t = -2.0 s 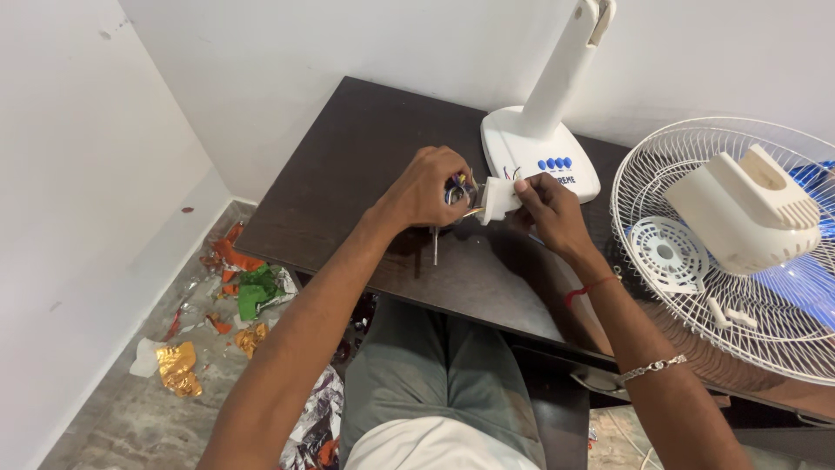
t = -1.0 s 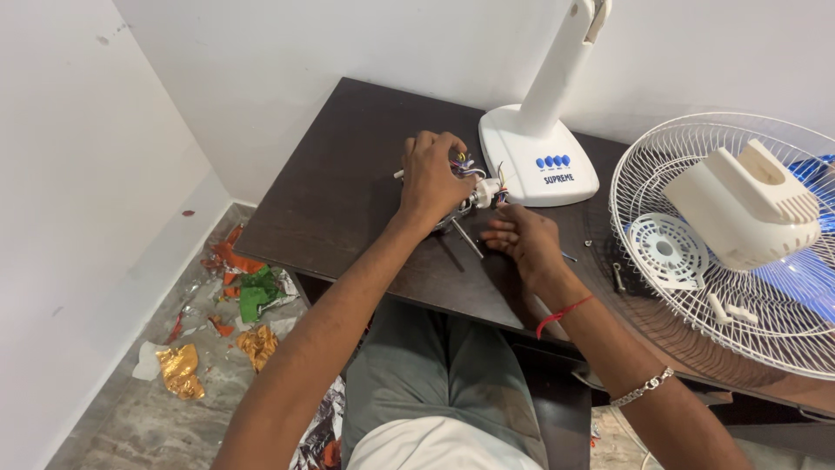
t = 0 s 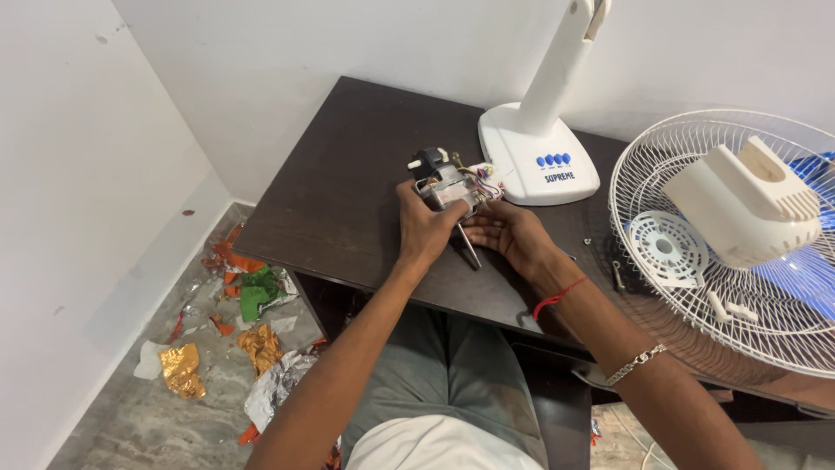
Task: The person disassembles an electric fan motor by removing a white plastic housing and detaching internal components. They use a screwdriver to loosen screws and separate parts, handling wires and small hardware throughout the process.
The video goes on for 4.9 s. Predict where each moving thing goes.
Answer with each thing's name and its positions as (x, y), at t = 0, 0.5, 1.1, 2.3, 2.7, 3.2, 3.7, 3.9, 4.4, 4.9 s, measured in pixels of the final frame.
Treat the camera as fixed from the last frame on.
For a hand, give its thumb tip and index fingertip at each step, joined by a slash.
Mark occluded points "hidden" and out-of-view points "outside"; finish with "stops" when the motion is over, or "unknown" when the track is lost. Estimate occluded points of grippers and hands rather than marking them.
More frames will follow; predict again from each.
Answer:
metal fan motor with shaft and wires: (445, 187) (433, 196) (439, 205) (435, 205) (433, 205) (410, 185) (398, 179) (412, 183) (429, 193) (435, 197)
white plastic motor pivot housing: (485, 184) (504, 183) (501, 215) (493, 227) (490, 229) (482, 194) (469, 173) (478, 174) (492, 185) (497, 191)
left hand: (464, 201)/(427, 183) (445, 196)/(434, 175) (451, 216)/(435, 183) (445, 214)/(426, 177) (445, 216)/(426, 176) (421, 190)/(400, 163) (412, 181)/(382, 158) (428, 190)/(396, 161) (447, 200)/(417, 168) (452, 201)/(422, 171)
right hand: (493, 201)/(474, 213) (480, 223)/(476, 221) (480, 213)/(539, 170) (475, 203)/(479, 167) (479, 193)/(493, 187) (509, 155)/(521, 167) (463, 185)/(454, 197) (466, 193)/(461, 198) (478, 205)/(473, 199) (474, 211)/(476, 202)

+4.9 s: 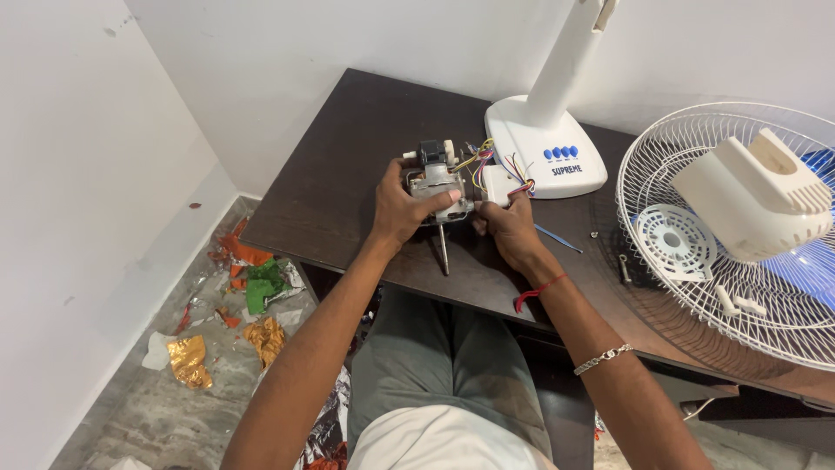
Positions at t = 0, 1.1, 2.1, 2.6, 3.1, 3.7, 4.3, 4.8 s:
white plastic motor pivot housing: (500, 184) (497, 186) (484, 204) (479, 213) (480, 211) (482, 215) stops
left hand: (454, 194)/(425, 163) (439, 182)/(428, 170) (429, 177)/(417, 169) (436, 181)/(417, 167) (438, 183)/(418, 169) (439, 187)/(419, 166) stops
right hand: (476, 204)/(479, 195) (471, 206)/(478, 195) (507, 201)/(510, 201) (464, 226)/(471, 201) (469, 219)/(473, 202) (468, 224)/(474, 207) (467, 226)/(475, 205) (469, 227)/(474, 212)

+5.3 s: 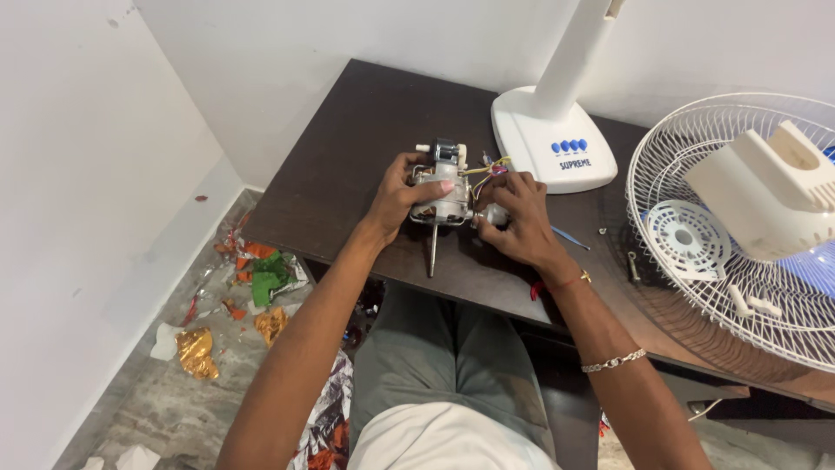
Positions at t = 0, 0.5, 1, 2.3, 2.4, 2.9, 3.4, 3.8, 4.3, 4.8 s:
white plastic motor pivot housing: (494, 215) (494, 214) (492, 218) (490, 217) (492, 216) (489, 210) (493, 192) (489, 206) (488, 205) (489, 199)

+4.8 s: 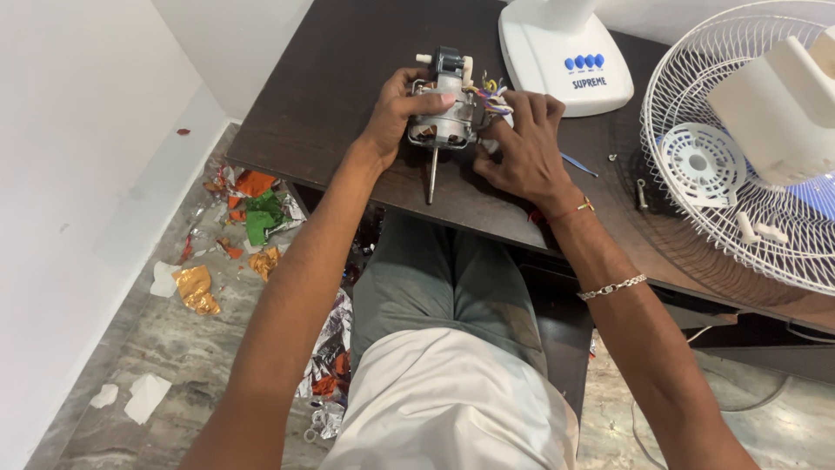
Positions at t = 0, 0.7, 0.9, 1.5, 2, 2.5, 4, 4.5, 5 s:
metal fan motor with shaft and wires: (442, 107) (441, 115) (441, 119) (439, 122) (434, 126) stops
white plastic motor pivot housing: (496, 132) (494, 142) (494, 141) (493, 149) (503, 127) (500, 144) stops
left hand: (442, 100)/(434, 77) (441, 106)/(431, 81) (442, 110)/(432, 86) (440, 111)/(428, 89) (438, 116)/(425, 93) stops
right hand: (483, 154)/(489, 132) (477, 162)/(483, 141) (480, 163)/(486, 146) (477, 163)/(478, 143) (480, 164)/(486, 151) (481, 165)/(487, 143) (478, 170)/(486, 151) stops

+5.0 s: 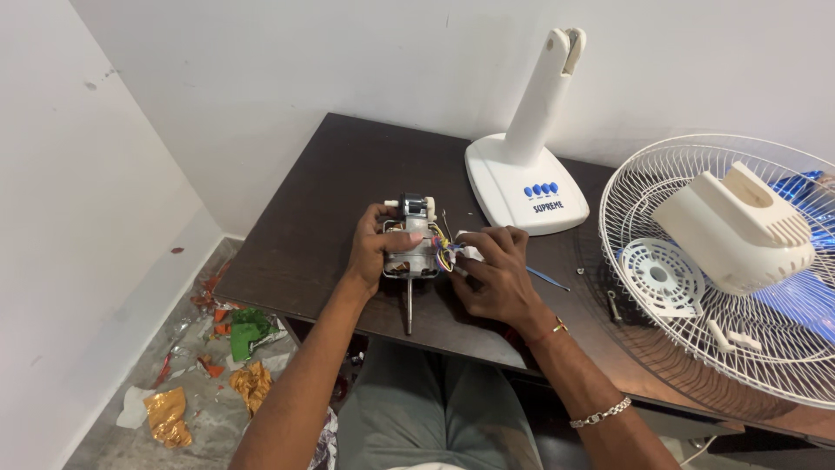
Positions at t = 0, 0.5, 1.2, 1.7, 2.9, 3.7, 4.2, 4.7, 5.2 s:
left hand: (411, 236)/(403, 214) (407, 237)/(402, 214) (427, 239)/(402, 234) (447, 279)/(463, 250) (412, 273)/(434, 229) (424, 276)/(443, 233) (423, 272)/(444, 232) (417, 274)/(438, 229) (413, 271)/(435, 227)

